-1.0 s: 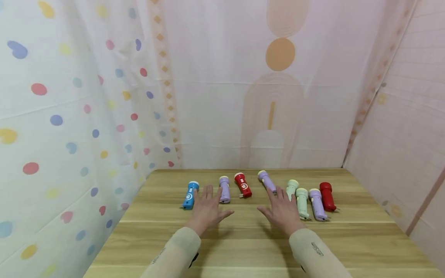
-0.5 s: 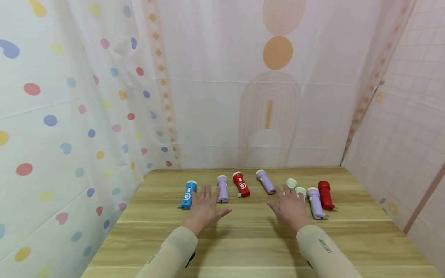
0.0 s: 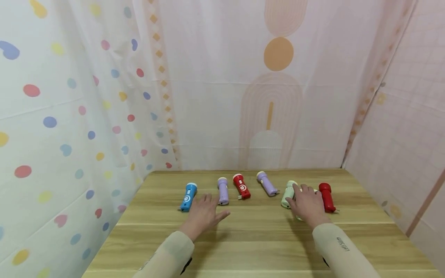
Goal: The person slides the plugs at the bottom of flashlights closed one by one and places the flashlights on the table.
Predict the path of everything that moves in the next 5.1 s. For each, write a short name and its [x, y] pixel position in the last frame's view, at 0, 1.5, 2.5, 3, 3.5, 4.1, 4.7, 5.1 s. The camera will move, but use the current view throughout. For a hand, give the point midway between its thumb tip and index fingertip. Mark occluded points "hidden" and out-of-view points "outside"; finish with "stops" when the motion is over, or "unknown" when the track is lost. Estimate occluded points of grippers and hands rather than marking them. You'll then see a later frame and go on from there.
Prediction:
plain red flashlight: [327, 198] [327, 198] [330, 198] [337, 201] [339, 198] [315, 182] [290, 189] [276, 193]
left hand: [214, 203] [205, 217] [209, 221] [209, 221] [210, 221] [211, 222] [214, 219] [217, 217]
right hand: [280, 191] [320, 193] [320, 202] [328, 209] [330, 205] [305, 190] [280, 190] [267, 192]

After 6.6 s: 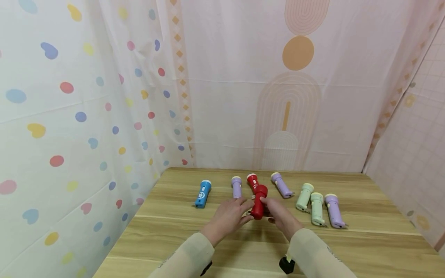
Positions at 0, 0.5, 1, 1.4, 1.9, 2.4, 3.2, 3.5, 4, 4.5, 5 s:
plain red flashlight: [259, 202] [259, 203] [259, 203] [259, 203] [259, 202] [259, 203] [257, 202] [257, 202] [256, 203] [254, 204] [249, 203]
left hand: [244, 210] [243, 211] [243, 211] [242, 211] [242, 210] [242, 210] [242, 210] [241, 210] [242, 211] [240, 211] [233, 211]
right hand: [248, 200] [246, 202] [247, 202] [246, 202] [246, 202] [247, 201] [246, 201] [245, 201] [245, 201] [244, 201] [237, 201]

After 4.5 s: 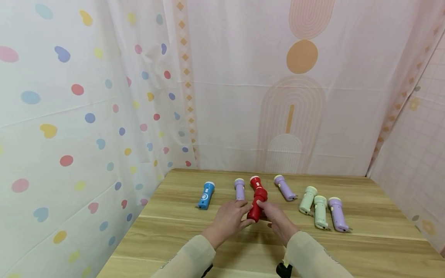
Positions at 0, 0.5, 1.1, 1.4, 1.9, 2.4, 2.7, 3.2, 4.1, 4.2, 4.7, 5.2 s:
plain red flashlight: [257, 205] [252, 205] [243, 209] [236, 213] [217, 221] [201, 228] stops
left hand: [243, 213] [237, 212] [225, 210] [211, 202] [188, 197] [179, 197] [179, 199] [186, 199] [194, 191] [195, 192] [198, 193] [199, 192]
right hand: [247, 203] [241, 202] [232, 206] [227, 211] [210, 217] [194, 223] [193, 226] [206, 223] [252, 217] [252, 217] [250, 221] [248, 220]

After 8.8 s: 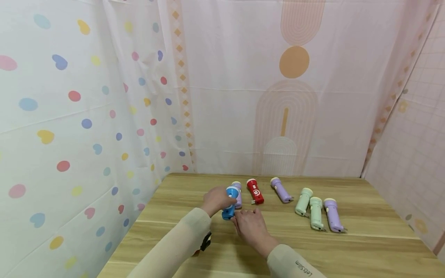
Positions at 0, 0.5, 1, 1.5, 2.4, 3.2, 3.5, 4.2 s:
blue flashlight: [230, 203] [226, 204] [219, 210] [216, 219] [216, 232] stops
left hand: [221, 199] [218, 200] [211, 207] [208, 216] [208, 228] [206, 229] stops
right hand: [225, 219] [230, 219] [243, 218] [250, 219] [252, 221] [262, 216] [269, 214] [296, 209]

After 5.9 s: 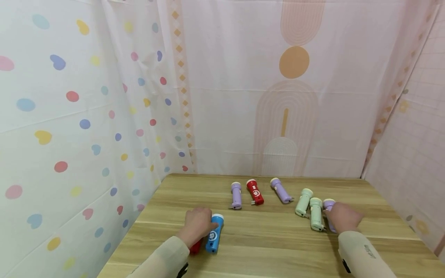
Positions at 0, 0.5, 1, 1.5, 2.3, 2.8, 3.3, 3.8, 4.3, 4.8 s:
lavender flashlight: [332, 215] [332, 214] [334, 214] [334, 214] [329, 201] [316, 201] [301, 202] [288, 205] [273, 205] [262, 206]
left hand: [203, 223] [205, 222] [206, 222] [207, 221] [211, 219] [217, 217] [221, 217] [229, 215] [235, 214] [243, 214]
right hand: [319, 213] [322, 213] [323, 214] [325, 216] [317, 204] [304, 200] [291, 201] [277, 203] [262, 202] [253, 204]

